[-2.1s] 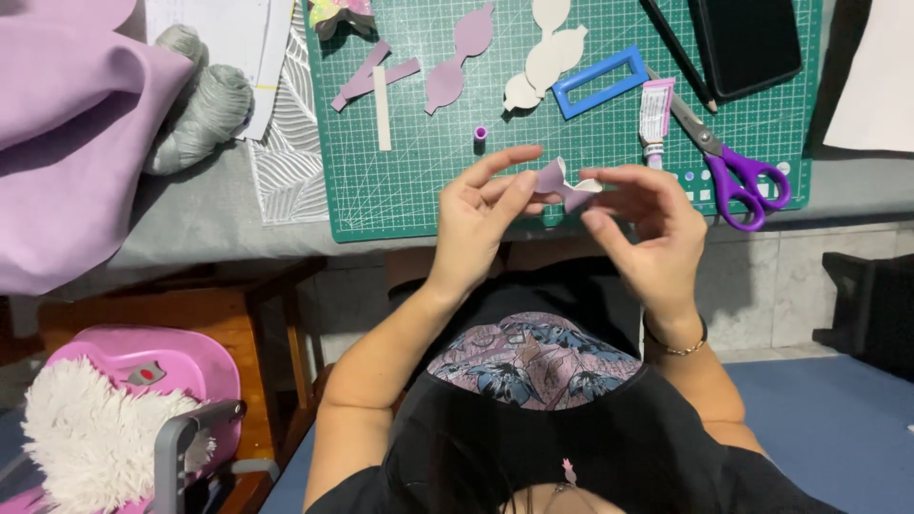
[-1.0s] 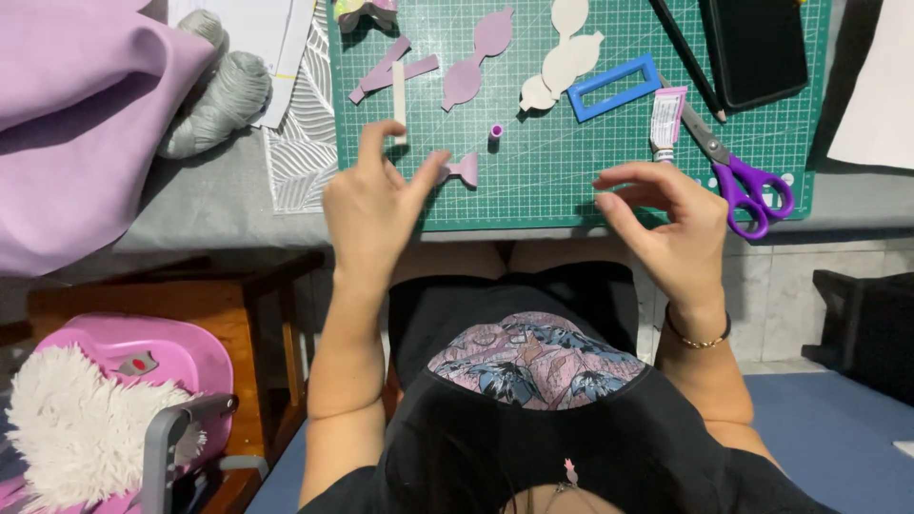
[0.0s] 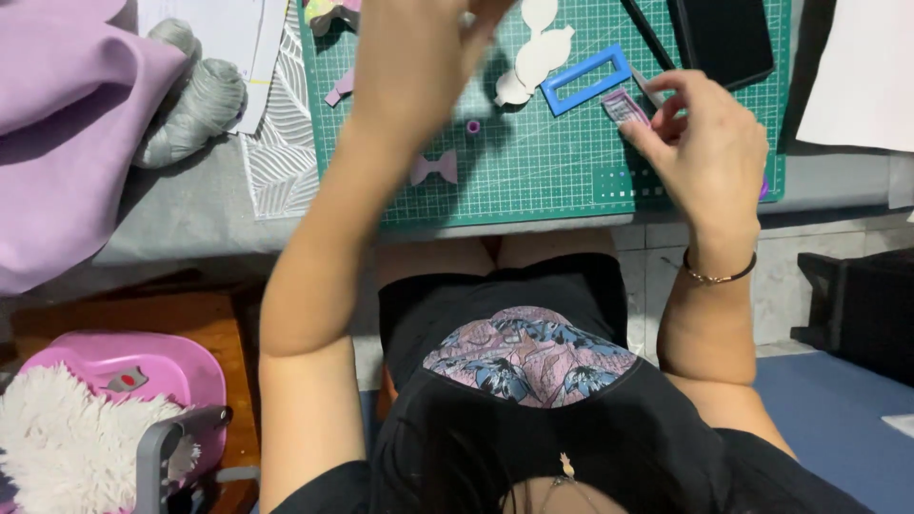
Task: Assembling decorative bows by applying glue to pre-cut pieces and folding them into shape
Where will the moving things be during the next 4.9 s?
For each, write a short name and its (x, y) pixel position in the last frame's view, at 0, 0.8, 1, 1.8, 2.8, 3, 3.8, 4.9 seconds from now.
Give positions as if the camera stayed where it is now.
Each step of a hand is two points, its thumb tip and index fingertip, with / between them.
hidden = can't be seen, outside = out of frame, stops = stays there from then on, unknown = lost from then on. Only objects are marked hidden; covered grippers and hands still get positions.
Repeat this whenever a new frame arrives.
lilac bow cutout with white backing: (486, 76) (530, 139) (531, 141) (531, 143) (532, 142) (533, 142) (533, 142) (536, 154)
pink glue tube: (627, 113) (671, 125) (657, 133) (608, 157) (605, 158) (605, 158) (611, 156) (633, 103)
right hand: (630, 127)/(656, 98) (668, 124)/(661, 119) (646, 129)/(633, 128) (579, 153)/(586, 152) (575, 157)/(585, 155) (576, 156)/(586, 155) (586, 149)/(597, 151) (566, 176)/(564, 170)

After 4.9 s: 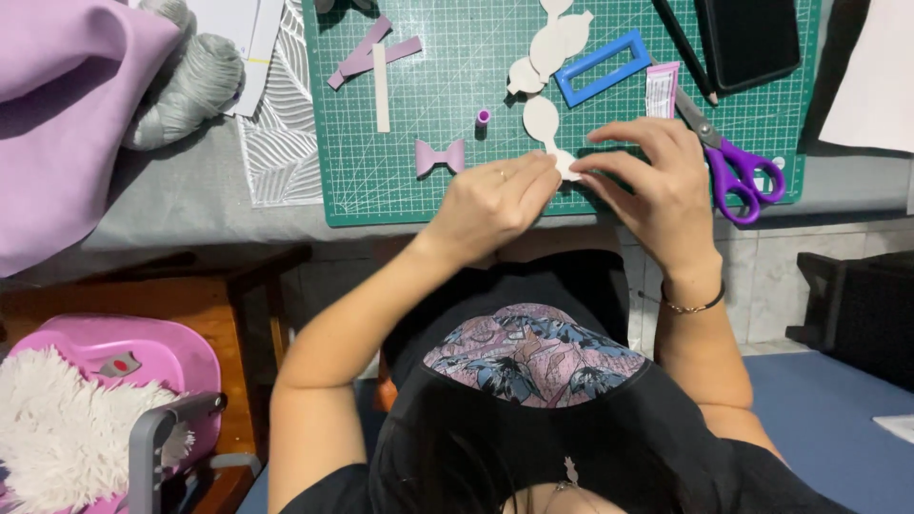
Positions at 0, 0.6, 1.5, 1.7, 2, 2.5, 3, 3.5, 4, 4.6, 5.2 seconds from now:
left hand: (554, 176)/(558, 167) (549, 210)/(541, 186) (563, 215)/(549, 178) (562, 212)/(549, 175) (563, 215)/(551, 180) (551, 220)/(555, 195) (562, 227)/(558, 190) (570, 237)/(551, 191) (569, 240)/(551, 189) (577, 259)/(549, 190) (577, 275)/(548, 187)
right hand: (582, 168)/(580, 162) (566, 163)/(584, 165) (558, 158)/(581, 166) (559, 157)/(583, 167) (560, 156)/(584, 165) (613, 143)/(632, 148) (602, 162)/(621, 165) (559, 187)/(575, 165) (549, 185)/(566, 165) stops

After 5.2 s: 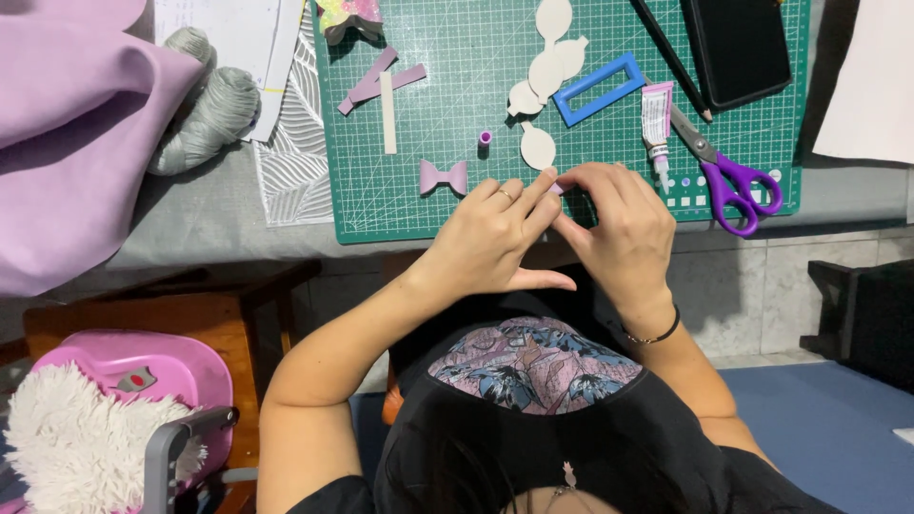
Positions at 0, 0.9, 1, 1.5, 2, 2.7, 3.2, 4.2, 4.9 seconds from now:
lilac bow cutout with white backing: (544, 163) (543, 162) (541, 160) (555, 188) (567, 179) (573, 163) stops
pink glue tube: (657, 126) (657, 126) (657, 126) (657, 126) (657, 126) (668, 123) (663, 158) (652, 158) (650, 168)
left hand: (578, 286)/(548, 201) (579, 285)/(552, 198) (580, 277)/(551, 195) (576, 246)/(552, 166) (581, 278)/(554, 212) (589, 269)/(569, 199) (586, 265)/(579, 188) stops
right hand: (546, 198)/(566, 183) (548, 197)/(566, 182) (549, 196)/(566, 182) (569, 204)/(568, 182) (638, 124)/(650, 116) (669, 125)/(673, 126) (663, 161)/(661, 145) (649, 153)/(650, 147) (628, 166)/(631, 161)

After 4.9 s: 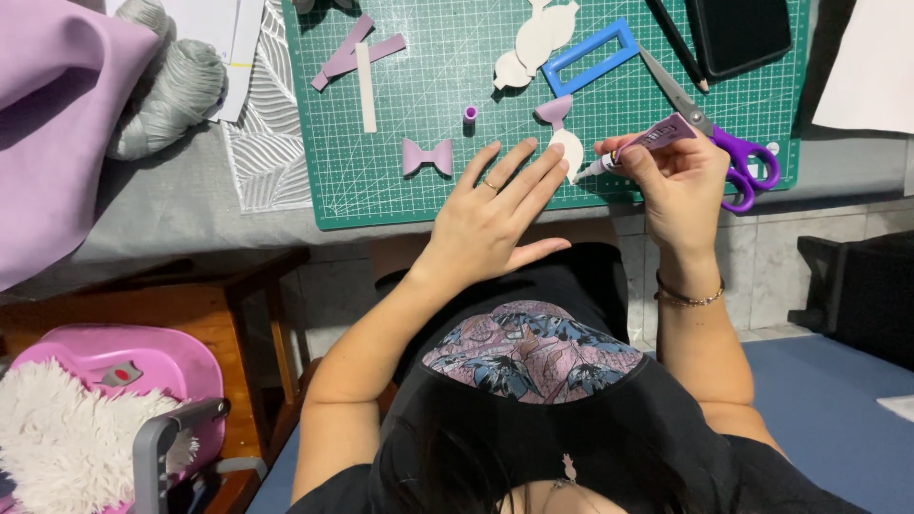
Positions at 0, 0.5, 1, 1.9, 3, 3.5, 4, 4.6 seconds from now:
pink glue tube: (643, 144) (639, 144) (636, 145) (666, 111) (667, 84) stops
left hand: (574, 242)/(568, 163) (573, 240)/(571, 165) (574, 240)/(570, 165) (545, 145)/(551, 159) (561, 173)/(558, 158) (553, 205)/(553, 170) (567, 224)/(568, 177) (570, 229)/(566, 177)
right hand: (620, 143)/(623, 137) (613, 144)/(619, 137) (611, 142)/(620, 137) (671, 101)/(671, 90) (588, 155)/(586, 150) (580, 161)/(592, 154) stops

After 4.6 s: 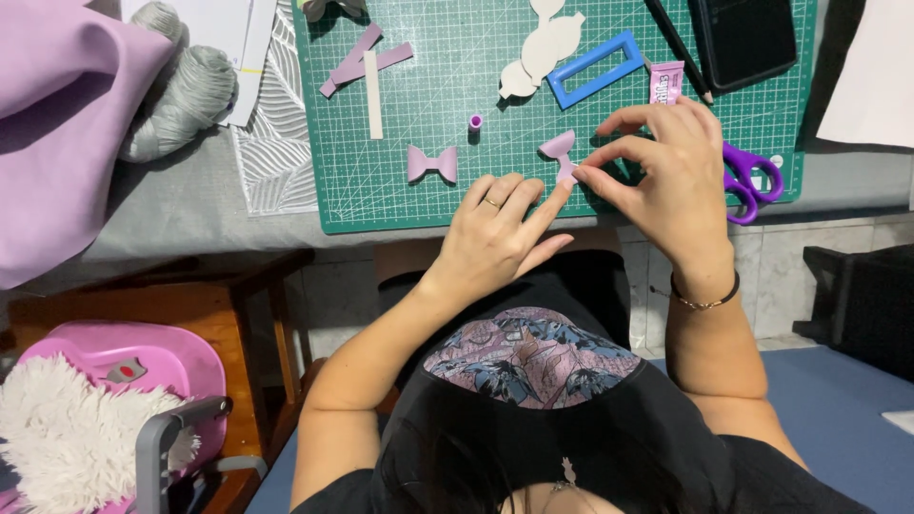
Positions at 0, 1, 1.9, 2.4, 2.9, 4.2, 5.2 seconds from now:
left hand: (573, 235)/(569, 184) (577, 227)/(571, 165) (600, 272)/(567, 160) (597, 262)/(567, 156) (595, 248)/(567, 157) (577, 230)/(566, 152) (579, 226)/(566, 154)
right hand: (581, 168)/(592, 166) (643, 148)/(641, 146) (754, 133)/(690, 67) (719, 159)/(666, 110) (757, 180)/(694, 156) (588, 252)/(583, 232) (591, 252)/(585, 239)

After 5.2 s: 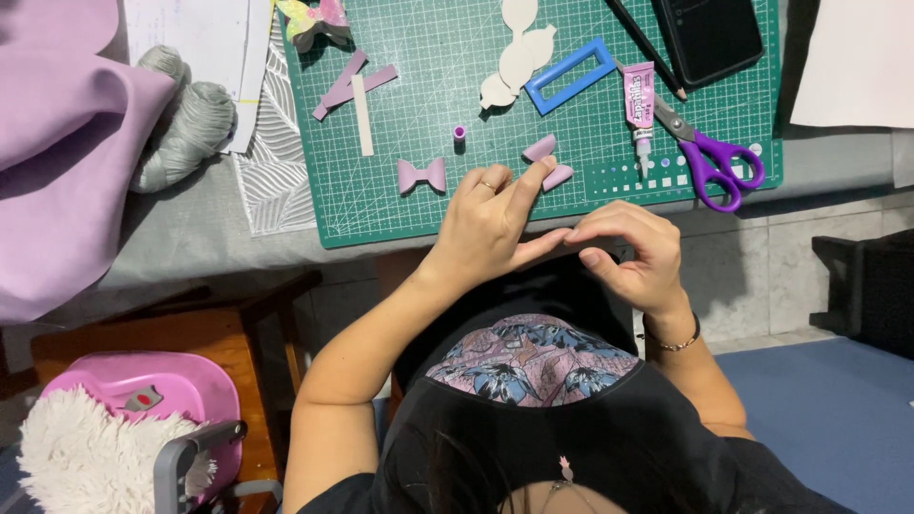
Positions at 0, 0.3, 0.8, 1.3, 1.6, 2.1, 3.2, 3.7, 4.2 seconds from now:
lilac bow cutout with white backing: (548, 161) (548, 160) (549, 160) (562, 167) (571, 206) (565, 215) (379, 148) stops
white double-lobed bow cutout: (517, 37) (517, 37) (517, 37) (517, 37) (517, 37) (517, 37) (514, 36) (514, 124) (529, 152)
left hand: (566, 228)/(548, 160) (568, 227)/(548, 161) (561, 204)/(548, 156) (561, 185)/(563, 163) (544, 204)/(532, 165) (547, 214)/(551, 188) (391, 128)/(381, 143) (391, 134)/(375, 136) (519, 225)/(498, 217)
right hand: (578, 251)/(573, 239) (578, 250)/(573, 239) (580, 251)/(574, 240) (586, 246)/(582, 235) (597, 216)/(621, 164) (582, 210)/(607, 161) (500, 75)/(513, 12) (525, 131)/(532, 110) (620, 123)/(662, 111)

